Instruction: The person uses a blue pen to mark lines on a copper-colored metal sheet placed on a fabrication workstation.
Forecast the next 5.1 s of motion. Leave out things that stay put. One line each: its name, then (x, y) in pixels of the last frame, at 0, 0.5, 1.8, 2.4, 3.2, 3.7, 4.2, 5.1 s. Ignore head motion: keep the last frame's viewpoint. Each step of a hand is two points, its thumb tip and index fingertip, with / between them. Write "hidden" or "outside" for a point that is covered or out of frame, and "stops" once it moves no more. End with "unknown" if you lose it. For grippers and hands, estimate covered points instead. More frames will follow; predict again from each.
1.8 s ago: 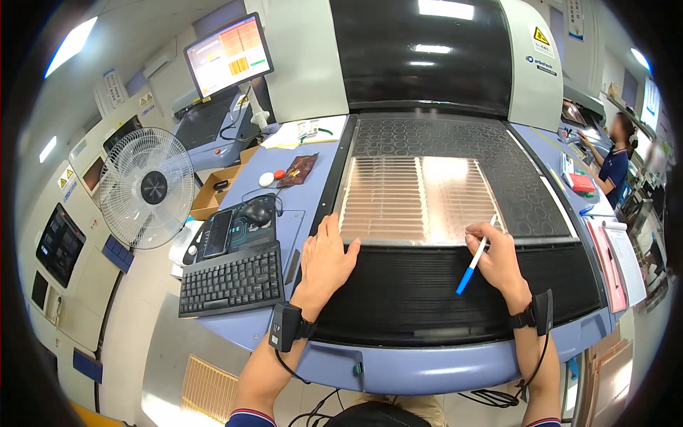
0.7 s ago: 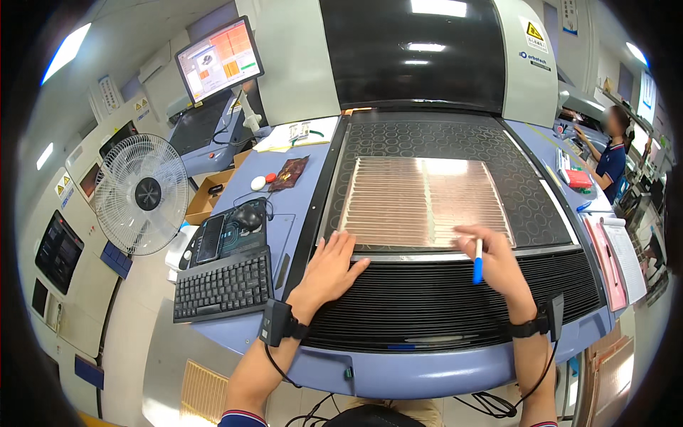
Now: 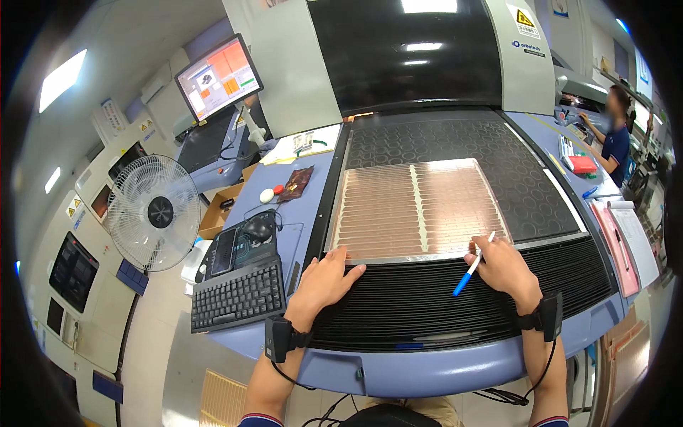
white pen with blue cap: (474, 265) (467, 264) (431, 307) (440, 308) (452, 311) (466, 298) (471, 292) (442, 315)
left hand: (361, 267)/(343, 253) (229, 313)/(214, 305) (405, 293)/(406, 287) (407, 293)/(410, 282) (420, 292)/(413, 288) (427, 282)/(418, 279) (427, 280)/(421, 276) (416, 292)/(415, 284)
right hand: (468, 256)/(478, 253) (466, 256)/(477, 254) (420, 295)/(416, 281) (425, 295)/(422, 281) (438, 295)/(430, 281) (447, 283)/(441, 265) (451, 276)/(443, 260) (427, 305)/(424, 288)

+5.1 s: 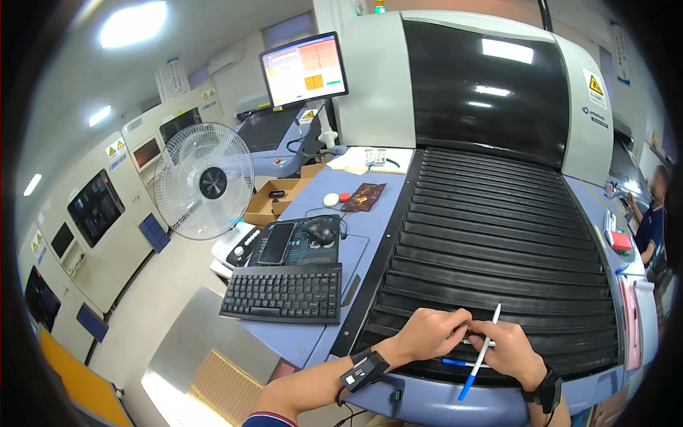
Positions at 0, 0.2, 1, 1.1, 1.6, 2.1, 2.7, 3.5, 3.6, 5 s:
white pen with blue cap: (481, 353) (477, 351) (461, 348) (465, 351) (487, 346) (502, 339) (499, 341) (482, 340) (478, 340) (505, 302)
left hand: (464, 328)/(466, 321) (460, 327)/(461, 320) (447, 325)/(447, 319) (450, 328)/(450, 322) (470, 324)/(467, 318) (477, 318)/(469, 315) (477, 318)/(471, 313) (443, 306)/(438, 301) (440, 308)/(434, 303) (375, 248)/(365, 228)
right hand: (471, 342)/(472, 325) (466, 341)/(467, 324) (457, 337)/(461, 328) (459, 341)/(462, 328) (480, 333)/(476, 320) (495, 320)/(490, 307) (492, 321)/(487, 309) (478, 326)/(478, 314) (475, 326)/(475, 314) (502, 290)/(510, 284)

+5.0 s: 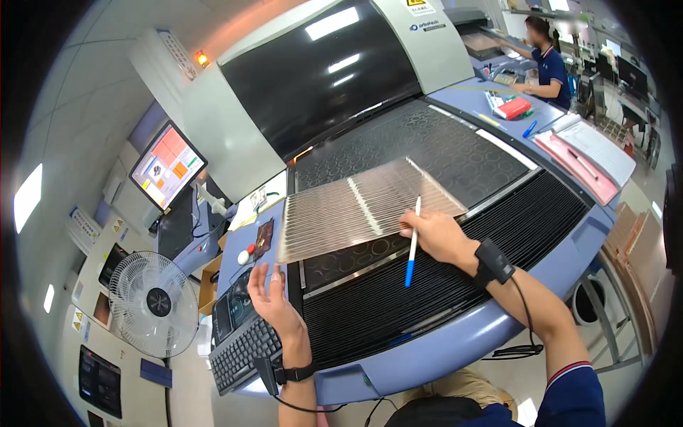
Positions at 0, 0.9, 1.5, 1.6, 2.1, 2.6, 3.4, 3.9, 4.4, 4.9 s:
copper-colored striped metal sheet: (365, 208) (327, 327) (313, 335) (273, 342) outside outside outside stops
white pen with blue cap: (413, 242) (482, 320) (494, 295) (487, 296) (307, 330) (290, 343) stops
left hand: (269, 275)/(257, 265) (300, 402)/(276, 380) (284, 406)/(266, 384) outside/(237, 412) outside outside outside outside outside unknown
right hand: (402, 235)/(408, 225) (445, 325)/(445, 321) (451, 315)/(451, 315) (446, 308)/(445, 305) (312, 310)/(301, 305) (396, 367)/(368, 353) (464, 418)/(457, 388) (413, 424)/(409, 398) outside outside

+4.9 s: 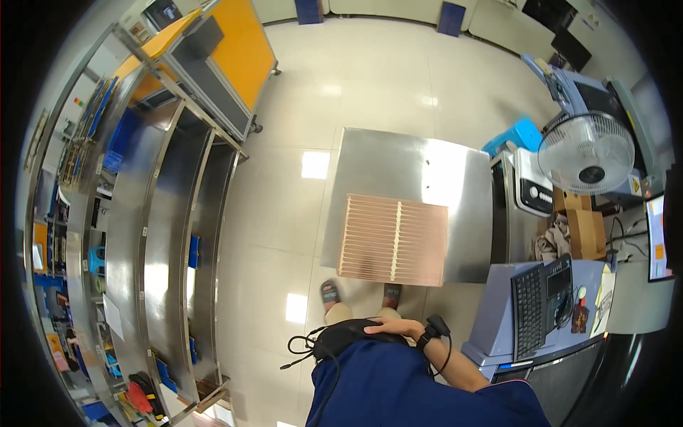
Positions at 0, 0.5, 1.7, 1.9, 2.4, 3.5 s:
left hand: (319, 355)/(322, 358) (239, 290)/(245, 291) (270, 81)/(278, 83) (300, 54)/(308, 58) (339, 30)/(339, 33) (509, 29)/(508, 31)
right hand: (365, 330)/(365, 326) (262, 322)/(268, 322) (274, 148)/(273, 155) (305, 113)/(302, 119) (407, 66)/(399, 73) (473, 74)/(467, 71)

